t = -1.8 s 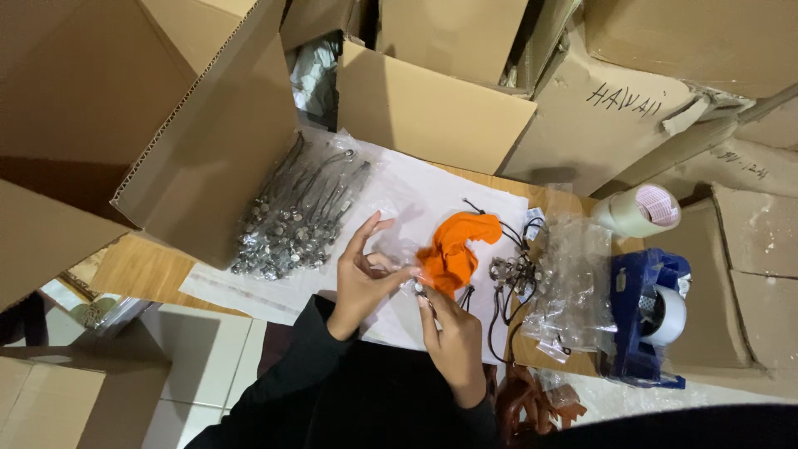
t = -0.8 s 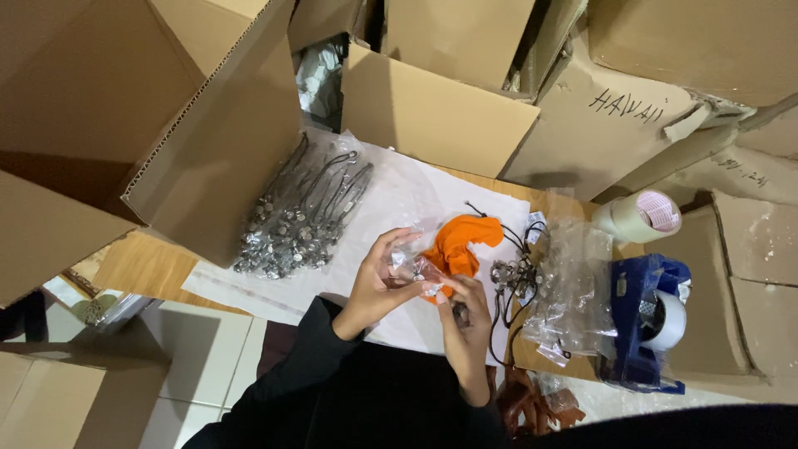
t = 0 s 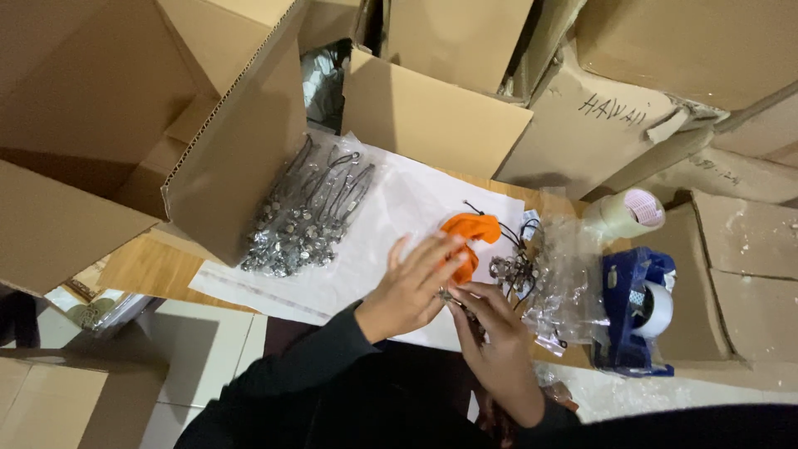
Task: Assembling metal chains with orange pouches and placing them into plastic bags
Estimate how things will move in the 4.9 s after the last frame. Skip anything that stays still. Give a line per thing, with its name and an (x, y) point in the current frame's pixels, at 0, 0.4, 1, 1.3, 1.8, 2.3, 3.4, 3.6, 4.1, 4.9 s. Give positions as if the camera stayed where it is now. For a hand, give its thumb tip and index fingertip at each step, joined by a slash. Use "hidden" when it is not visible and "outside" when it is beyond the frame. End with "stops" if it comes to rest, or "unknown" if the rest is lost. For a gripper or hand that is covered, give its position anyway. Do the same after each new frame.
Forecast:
clear plastic bag: (433, 253) (462, 268) (454, 282) (462, 279) (460, 261) (491, 231) (465, 265) (464, 254) (477, 231) (470, 239)
black cord necklace with metal charms: (461, 309) (507, 258) (533, 222) (535, 212) (517, 218) (537, 207) (534, 207) (516, 181) (516, 193) (506, 214)
left hand: (442, 297)/(464, 256) (494, 267)/(507, 252) (491, 266)/(527, 244) (509, 249)/(522, 250) (490, 237)/(545, 200) (508, 238)/(523, 235) (503, 253)/(510, 207) (492, 222)/(498, 217) (496, 231)/(489, 215) (497, 239)/(496, 224)
right hand: (451, 307)/(451, 286) (499, 272)/(490, 252) (532, 229)/(528, 225) (538, 202)/(528, 206) (510, 235)/(509, 230) (549, 207)/(554, 213) (553, 206)/(551, 192) (529, 193)/(533, 163) (551, 177)/(540, 180) (536, 199)/(536, 193)

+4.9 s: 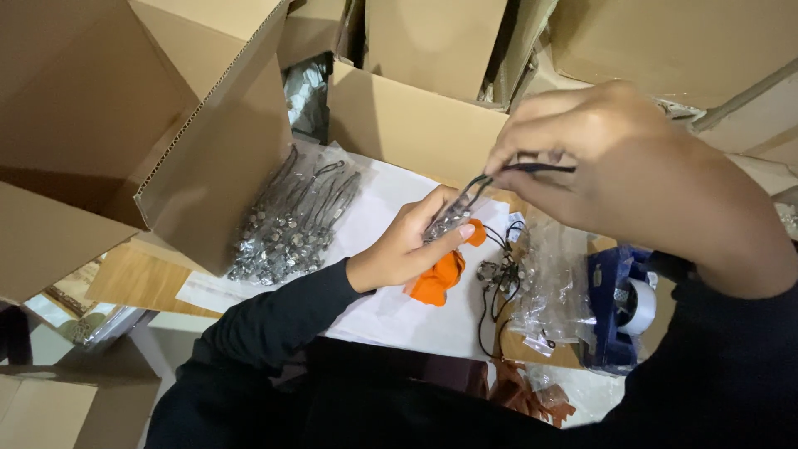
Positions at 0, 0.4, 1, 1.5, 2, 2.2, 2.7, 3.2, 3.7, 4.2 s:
clear plastic bag: (443, 231) (437, 230) (439, 234) (465, 188) (446, 200) (435, 209) (419, 244) (416, 252) (400, 267) (357, 271)
black cord necklace with metal charms: (466, 200) (456, 200) (452, 211) (457, 198) (422, 231) (425, 231) (410, 257) (409, 269) (404, 287) (371, 290)
left hand: (467, 228)/(468, 216) (457, 235)/(473, 191) (463, 232)/(474, 220) (382, 209)/(400, 166) (390, 210)/(390, 174) (437, 222)/(438, 205) (425, 221)/(427, 217) (417, 237)/(429, 223) (390, 242)/(384, 243) (341, 251)/(335, 256)
right hand: (494, 184)/(493, 179) (481, 184)/(476, 186) (464, 210)/(464, 215) (494, 149)/(502, 150) (500, 171)/(508, 172) (469, 184)/(469, 175) (444, 219)/(448, 213) (439, 238)/(438, 233) (600, 290)/(624, 264) (704, 343)/(690, 334)

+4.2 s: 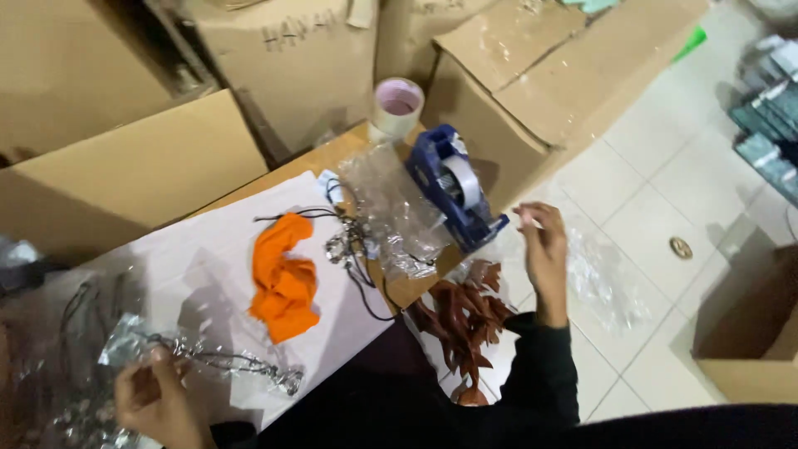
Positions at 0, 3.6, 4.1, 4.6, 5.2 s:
clear plastic bag: (193, 355) hidden hidden (210, 341) (209, 337)
black cord necklace with metal charms: (224, 362) hidden hidden (234, 351) (232, 346)
right hand: (524, 214)/(513, 212) (525, 239)/(516, 251) (519, 249)/(515, 239) (517, 249)/(509, 248) (517, 246)/(512, 251)

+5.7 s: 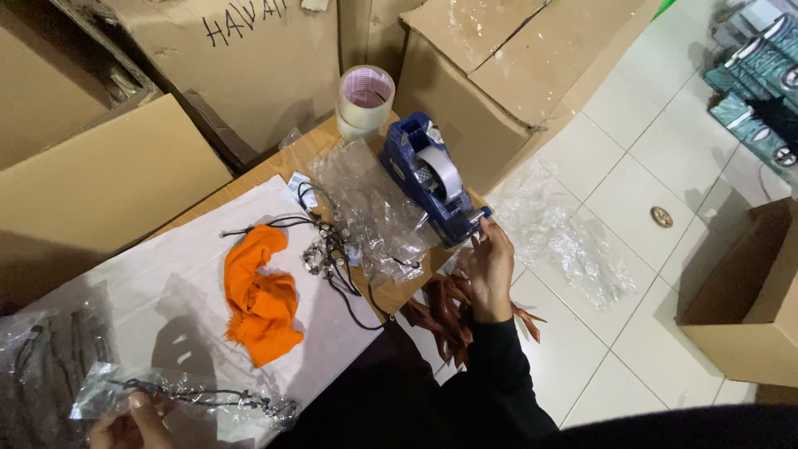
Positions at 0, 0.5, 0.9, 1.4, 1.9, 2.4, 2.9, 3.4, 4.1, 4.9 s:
right hand: (483, 219)/(489, 243) (486, 220)/(475, 222) (483, 221)/(478, 223) (483, 221)/(477, 227) (483, 224)/(474, 211) (478, 224)/(475, 224) (480, 224)/(478, 241) (478, 224)/(476, 234) (479, 225)/(474, 220) (476, 227)/(475, 248)

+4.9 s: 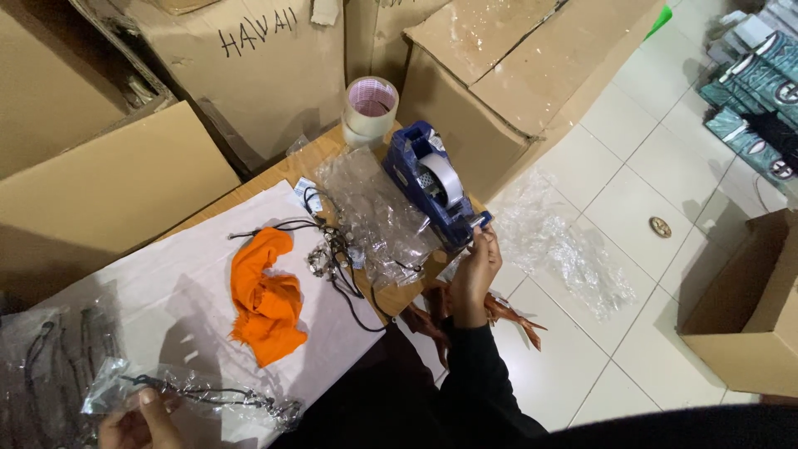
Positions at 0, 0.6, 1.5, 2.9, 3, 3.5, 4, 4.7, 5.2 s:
clear plastic bag: (190, 395) (190, 396) (191, 393) (156, 414) (152, 418) (155, 418) (155, 417) (164, 442) (177, 402)
black cord necklace with metal charms: (218, 397) (219, 397) (220, 396) (190, 439) (186, 442) (191, 444) (201, 443) outside (180, 423)
small piece of clear tape: (478, 227) (477, 229) (463, 253) (154, 400) (151, 403) (143, 409) (151, 405) hidden hidden
left hand: (147, 393)/(139, 399) (148, 393)/(142, 398) (145, 392)/(144, 394) (133, 407)/(128, 407) (129, 411)/(126, 411) (138, 409)/(139, 408) (146, 412)/(145, 406) (136, 410)/(130, 411) outside/(160, 436)
right hand: (477, 229)/(475, 249) (475, 231)/(478, 251) (463, 259)/(455, 264) (159, 399)/(170, 385) (156, 399)/(169, 389) (159, 401)/(172, 403) (153, 408)/(175, 404) outside/(175, 436) (201, 397)/(198, 387)

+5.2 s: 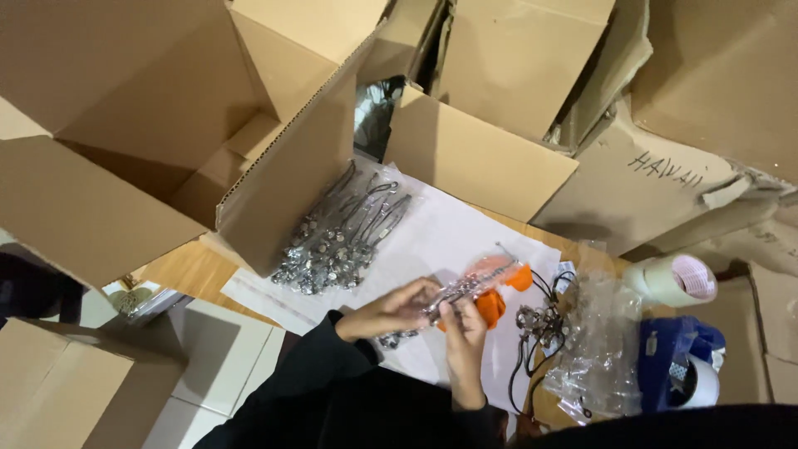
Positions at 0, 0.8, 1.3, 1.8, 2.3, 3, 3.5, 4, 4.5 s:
clear plastic bag: (449, 294) (345, 218) hidden hidden hidden hidden hidden hidden hidden
black cord necklace with metal charms: (436, 304) (342, 227) hidden hidden hidden hidden hidden hidden hidden
black cord necklace with metal charms: (534, 322) (534, 322) (534, 322) (534, 322) (551, 325) (478, 323) (432, 298) (432, 306) (431, 297)
left hand: (431, 324)/(446, 301) (341, 237)/(333, 208) (373, 237)/(346, 238) (428, 300)/(421, 272) (447, 302)/(445, 282) (470, 326)/(468, 333) (418, 279)/(429, 273) (451, 304)/(454, 293) (444, 287)/(446, 283)
right hand: (443, 305)/(441, 298) (432, 304)/(436, 297) (449, 313)/(451, 310) (587, 359)/(589, 359) (595, 349)/(595, 342) (515, 323)/(510, 292) (497, 313)/(509, 293) (446, 300)/(454, 298) (447, 291)/(453, 290)

